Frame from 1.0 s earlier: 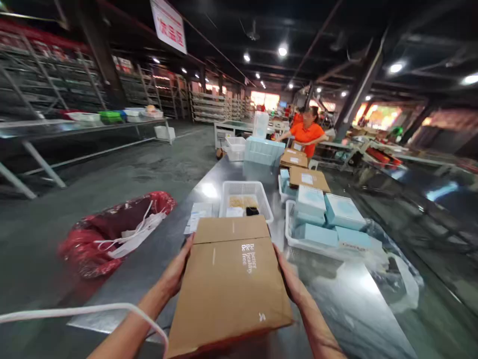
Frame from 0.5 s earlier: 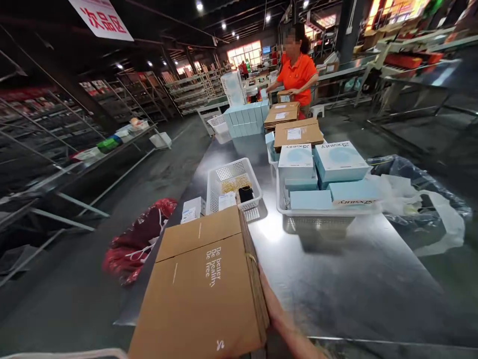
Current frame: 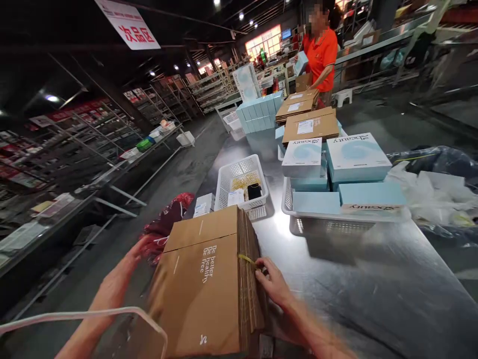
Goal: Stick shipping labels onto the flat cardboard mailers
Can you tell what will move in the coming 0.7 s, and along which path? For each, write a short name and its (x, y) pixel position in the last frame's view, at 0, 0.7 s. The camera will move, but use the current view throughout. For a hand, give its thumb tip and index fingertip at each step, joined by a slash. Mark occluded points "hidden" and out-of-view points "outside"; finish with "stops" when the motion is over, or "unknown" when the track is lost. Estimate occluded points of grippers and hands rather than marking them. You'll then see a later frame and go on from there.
yellow packing strap: (248, 260) (259, 260)
left hand: (136, 261)/(144, 237) (221, 260)/(221, 237)
right hand: (256, 273)/(252, 267) (260, 268)/(261, 274)

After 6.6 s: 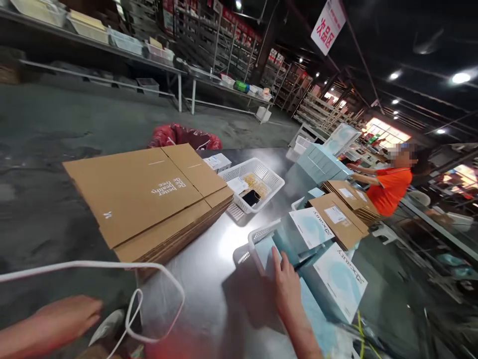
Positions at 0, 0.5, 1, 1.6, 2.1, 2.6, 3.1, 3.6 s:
strip of shipping labels: hidden hidden hidden (201, 281) (28, 237) outside (28, 180) outside

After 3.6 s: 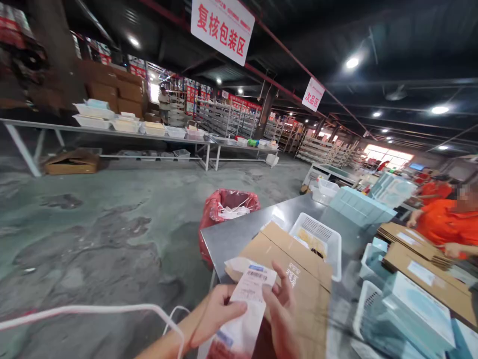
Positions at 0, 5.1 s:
strip of shipping labels: (243, 312) (267, 276)
left hand: (248, 313)/(243, 321) (274, 253)/(269, 261)
right hand: (267, 284)/(271, 263) outside/(429, 346)

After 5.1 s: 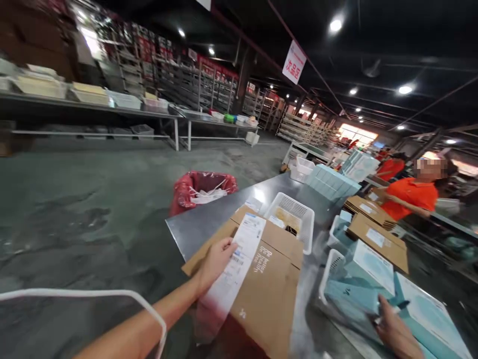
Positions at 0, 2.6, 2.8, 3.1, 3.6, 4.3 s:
strip of shipping labels: (234, 269) (253, 290) stops
white pen with black ends: (393, 311) (271, 292) (273, 292) (274, 291) (277, 293) (278, 294)
left hand: (241, 244)/(236, 252) (251, 292)/(260, 257) (253, 292)/(261, 258) (252, 292)/(261, 257) (253, 293)/(260, 258) (255, 297)/(260, 257)
right hand: (372, 315)/(375, 298) (252, 285)/(253, 293) (252, 286)/(256, 294) (254, 286)/(258, 294) (258, 286)/(260, 295) (260, 284)/(261, 291)

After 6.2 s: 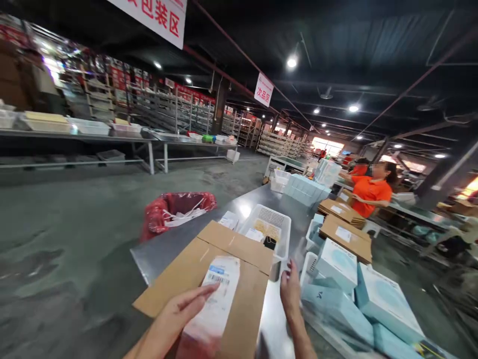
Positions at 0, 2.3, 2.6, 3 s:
strip of shipping labels: (211, 307) (96, 333) (112, 333) hidden
single white shipping label: hidden (209, 287) (212, 286) (216, 279)
left hand: (207, 295)/(217, 285) (98, 309)/(128, 300) (129, 305)/(155, 301) unknown
right hand: (284, 265)/(287, 261) (211, 278)/(217, 281) (219, 265)/(224, 251) (217, 300)/(226, 277)

